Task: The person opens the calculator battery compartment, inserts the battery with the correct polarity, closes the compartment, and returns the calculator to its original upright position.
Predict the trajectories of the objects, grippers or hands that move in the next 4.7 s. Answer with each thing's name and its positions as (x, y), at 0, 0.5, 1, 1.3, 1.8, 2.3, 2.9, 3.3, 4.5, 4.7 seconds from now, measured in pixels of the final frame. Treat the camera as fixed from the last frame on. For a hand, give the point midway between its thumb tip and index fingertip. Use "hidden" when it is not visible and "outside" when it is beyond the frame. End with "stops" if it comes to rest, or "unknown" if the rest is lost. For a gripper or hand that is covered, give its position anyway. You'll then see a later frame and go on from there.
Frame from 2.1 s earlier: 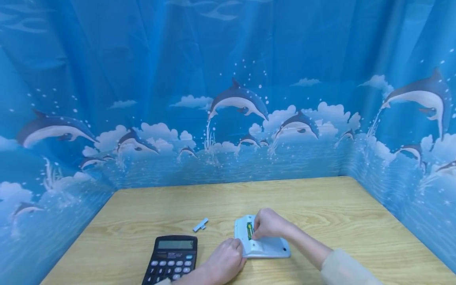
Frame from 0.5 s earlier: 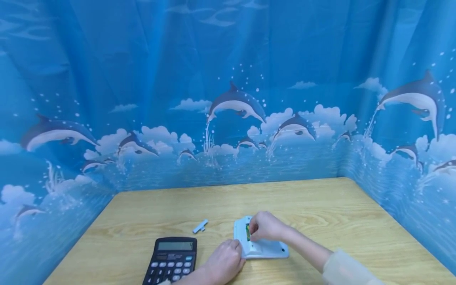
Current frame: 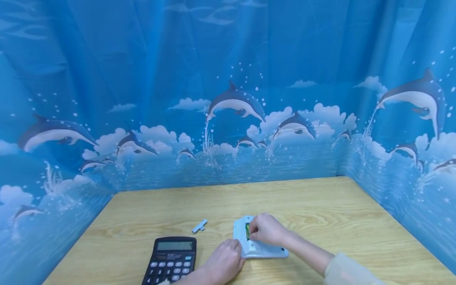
left hand: (243, 254) (241, 253) (241, 254) (241, 254) (241, 255) (241, 256) (240, 256) (241, 255) (231, 240) (221, 229)
right hand: (249, 239) (249, 239) (249, 239) (249, 238) (250, 239) (248, 238) (248, 238) (259, 237) (272, 252) (272, 252)

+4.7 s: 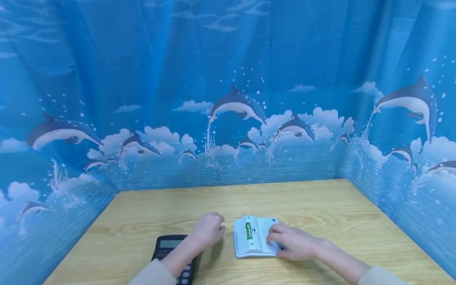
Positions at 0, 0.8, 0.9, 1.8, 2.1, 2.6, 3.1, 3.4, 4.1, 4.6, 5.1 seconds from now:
light blue battery cover: (202, 225) (204, 224) (204, 224) (205, 224) (214, 219) (233, 221) (246, 225) (249, 227) stops
left hand: (222, 228) (201, 225) (201, 226) (207, 228) (216, 222) (234, 222) (248, 227) (250, 228) stops

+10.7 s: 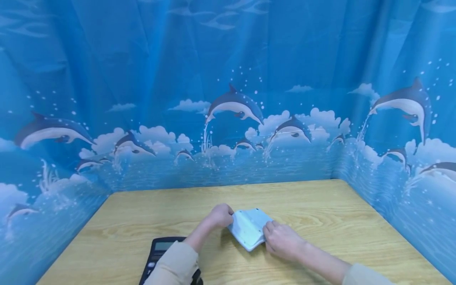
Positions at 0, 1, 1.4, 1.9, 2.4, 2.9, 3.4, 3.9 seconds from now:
light blue calculator: (252, 228) (236, 203) (220, 197) (199, 194) (184, 206) (181, 212) (181, 214) hidden
left hand: (227, 222) (213, 181) (202, 198) (180, 200) (164, 210) (158, 222) (158, 224) unknown
right hand: (268, 235) (248, 202) (234, 197) (213, 193) (198, 209) (194, 222) (195, 221) unknown

